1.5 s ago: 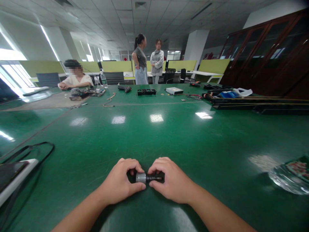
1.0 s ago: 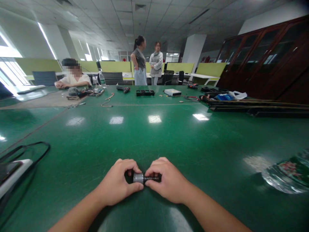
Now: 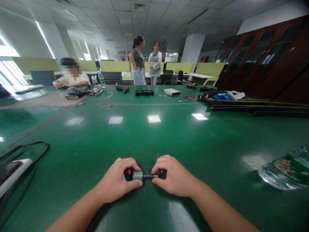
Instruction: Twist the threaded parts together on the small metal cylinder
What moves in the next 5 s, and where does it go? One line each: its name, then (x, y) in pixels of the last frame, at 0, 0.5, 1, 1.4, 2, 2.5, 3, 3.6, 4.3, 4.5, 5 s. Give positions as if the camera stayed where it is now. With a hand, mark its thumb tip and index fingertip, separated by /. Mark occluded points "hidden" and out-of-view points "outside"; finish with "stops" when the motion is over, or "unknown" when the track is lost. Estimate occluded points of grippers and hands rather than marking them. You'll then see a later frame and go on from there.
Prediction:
black coil spring: (152, 176) (168, 169) (149, 175) (149, 176) (150, 177) (151, 177) (151, 178) (165, 176) (150, 177) stops
right hand: (154, 181)/(153, 178) (166, 172)/(165, 172) (155, 180)/(151, 175) (153, 180)/(145, 168) (150, 182)/(147, 178) (148, 183)/(146, 180) (151, 183)/(149, 181) (165, 179)/(163, 179) (156, 185)/(148, 176) (153, 182)/(148, 176) (152, 182)/(148, 179)

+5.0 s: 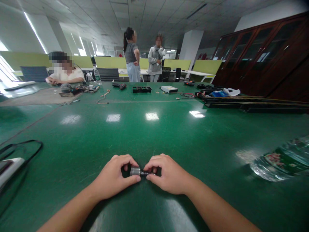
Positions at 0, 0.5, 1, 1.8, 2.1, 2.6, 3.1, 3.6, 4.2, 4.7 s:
black coil spring: (146, 173) (147, 173) (147, 174) (166, 166) (161, 171) (146, 173) stops
right hand: (148, 178)/(144, 175) (145, 180)/(142, 175) (145, 179)/(143, 176) (166, 170)/(164, 169) (159, 176)/(156, 175) (152, 177)/(148, 174) (149, 175)/(145, 174) (144, 178)/(142, 175) (147, 179)/(145, 177) (149, 181)/(147, 178)

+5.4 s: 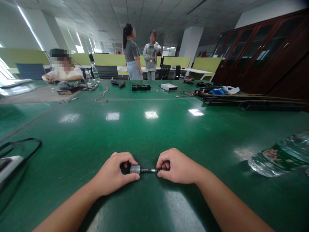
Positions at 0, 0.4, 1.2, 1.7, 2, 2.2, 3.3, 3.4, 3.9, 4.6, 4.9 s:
black coil spring: (161, 169) (146, 171) (147, 172) (147, 172) (147, 172) (147, 172) (161, 171) (160, 171) (146, 172) stops
right hand: (160, 174)/(159, 173) (155, 178)/(148, 171) (148, 177)/(144, 173) (148, 178)/(143, 173) (145, 179)/(143, 174) (145, 178)/(145, 174) (160, 176)/(159, 175) (159, 176)/(158, 174) (149, 178)/(142, 169) (146, 177)/(143, 173) (146, 178)/(142, 172)

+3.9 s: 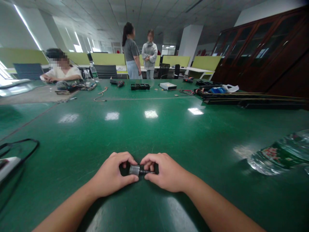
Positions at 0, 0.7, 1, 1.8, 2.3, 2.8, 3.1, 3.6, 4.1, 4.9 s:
black coil spring: (145, 171) (146, 170) (146, 171) (147, 172) (146, 172) (147, 172) (163, 169) (161, 170) (153, 171) (146, 170)
right hand: (148, 178)/(141, 169) (145, 177)/(142, 173) (145, 178)/(141, 172) (146, 176)/(143, 174) (148, 177)/(144, 175) (151, 176)/(147, 174) (165, 172)/(161, 172) (164, 173)/(160, 172) (153, 174)/(150, 172) (149, 176)/(146, 170)

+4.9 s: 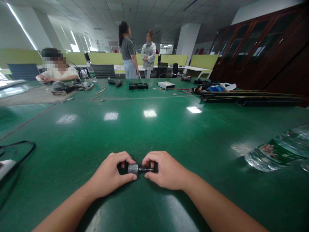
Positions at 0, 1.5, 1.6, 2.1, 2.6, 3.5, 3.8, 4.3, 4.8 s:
right hand: (148, 176)/(144, 169) (141, 173)/(140, 172) (142, 176)/(140, 171) (143, 174)/(141, 172) (146, 176)/(144, 173) stops

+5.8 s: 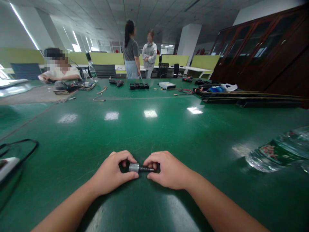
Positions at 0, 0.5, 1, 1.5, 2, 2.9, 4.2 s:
right hand: (151, 176)/(145, 170) (148, 173)/(143, 169) (148, 174)/(143, 171) (147, 174)/(143, 170) (146, 176)/(141, 170) stops

